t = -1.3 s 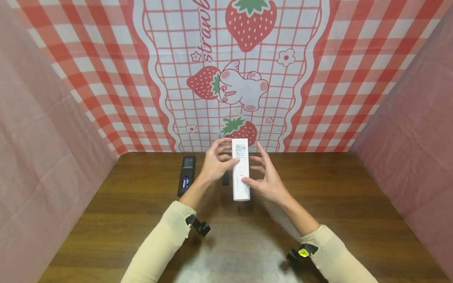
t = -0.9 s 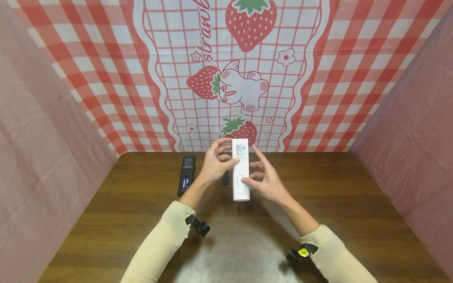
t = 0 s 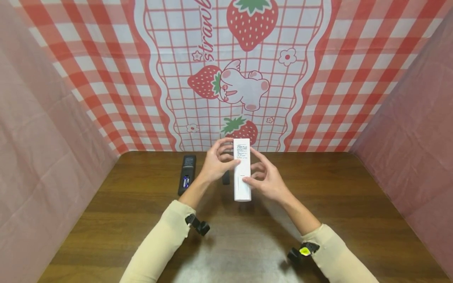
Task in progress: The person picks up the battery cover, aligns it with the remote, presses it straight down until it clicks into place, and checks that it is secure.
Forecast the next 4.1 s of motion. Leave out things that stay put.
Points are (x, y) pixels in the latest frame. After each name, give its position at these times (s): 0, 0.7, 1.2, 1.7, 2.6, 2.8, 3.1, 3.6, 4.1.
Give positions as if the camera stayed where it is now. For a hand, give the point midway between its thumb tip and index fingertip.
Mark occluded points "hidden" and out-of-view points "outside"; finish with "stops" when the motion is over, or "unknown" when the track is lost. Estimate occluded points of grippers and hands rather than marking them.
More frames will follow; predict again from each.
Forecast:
white remote control: (242, 170) (243, 170) (243, 170) (244, 171) (244, 172) (244, 173) (245, 172) (250, 174) (256, 173)
left hand: (240, 151) (241, 151) (241, 151) (242, 151) (241, 153) (241, 153) (243, 154) (248, 154) (253, 154)
right hand: (251, 164) (252, 164) (252, 164) (252, 164) (252, 165) (252, 166) (254, 166) (259, 166) (264, 165)

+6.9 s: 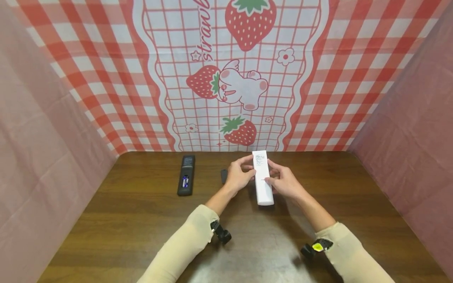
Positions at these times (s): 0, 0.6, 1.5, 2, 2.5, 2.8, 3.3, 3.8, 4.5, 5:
white remote control: (263, 178) (263, 181) (263, 184) (262, 186) stops
left hand: (259, 163) (260, 168) (260, 171) (259, 173) (259, 174) (260, 175) (260, 176) (258, 171) (255, 162) (251, 160)
right hand: (270, 169) (270, 172) (270, 177) (269, 178) (268, 180) (268, 180) (269, 180) (270, 177) (271, 167) (267, 164)

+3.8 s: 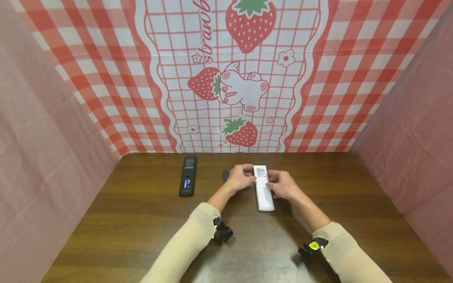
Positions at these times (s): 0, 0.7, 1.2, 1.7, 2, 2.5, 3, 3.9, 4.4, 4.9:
left hand: (259, 172) (256, 163) (253, 161) (247, 160) (242, 159) (231, 155) (219, 152) (204, 149) (200, 146) (197, 145)
right hand: (271, 177) (272, 168) (269, 165) (261, 166) (259, 166) (254, 166) (248, 165) (238, 165) (235, 164) (234, 163)

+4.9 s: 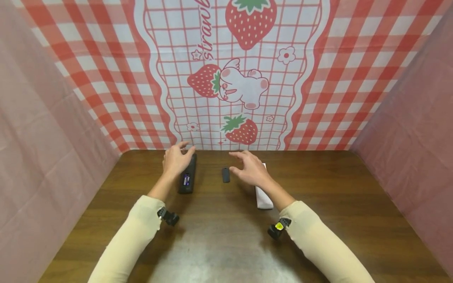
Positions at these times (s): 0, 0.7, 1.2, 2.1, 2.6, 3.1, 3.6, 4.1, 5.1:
left hand: (197, 143) (193, 147) (194, 149) (195, 154) (194, 159) (194, 159) stops
right hand: (234, 160) (231, 159) (229, 160) (230, 165) (228, 167) stops

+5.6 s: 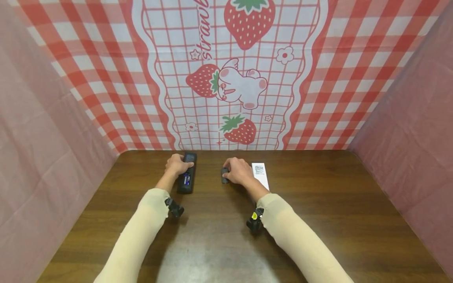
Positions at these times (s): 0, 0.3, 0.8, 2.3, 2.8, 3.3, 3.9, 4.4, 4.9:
left hand: (194, 160) (193, 160) (193, 161) (191, 159) (190, 160) (190, 159) (190, 156) (191, 152) (193, 149)

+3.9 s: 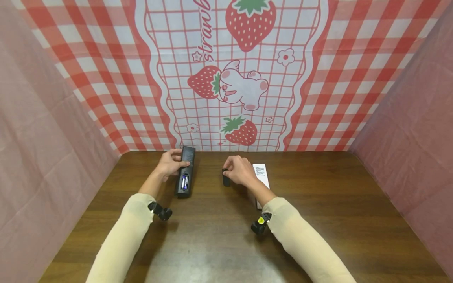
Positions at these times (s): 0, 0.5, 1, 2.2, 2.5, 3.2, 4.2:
black remote control: (186, 171) (187, 169) (191, 165) (195, 163) (197, 162) (203, 162) (214, 164)
small black battery cover: (226, 178) (225, 176) (226, 173) (229, 169) (231, 169) (236, 169) (242, 167)
left hand: (191, 157) (192, 153) (194, 150) (199, 148) (200, 147) (207, 147) (216, 148)
right hand: (228, 170) (228, 169) (228, 167) (232, 164) (234, 163) (239, 164) (246, 162)

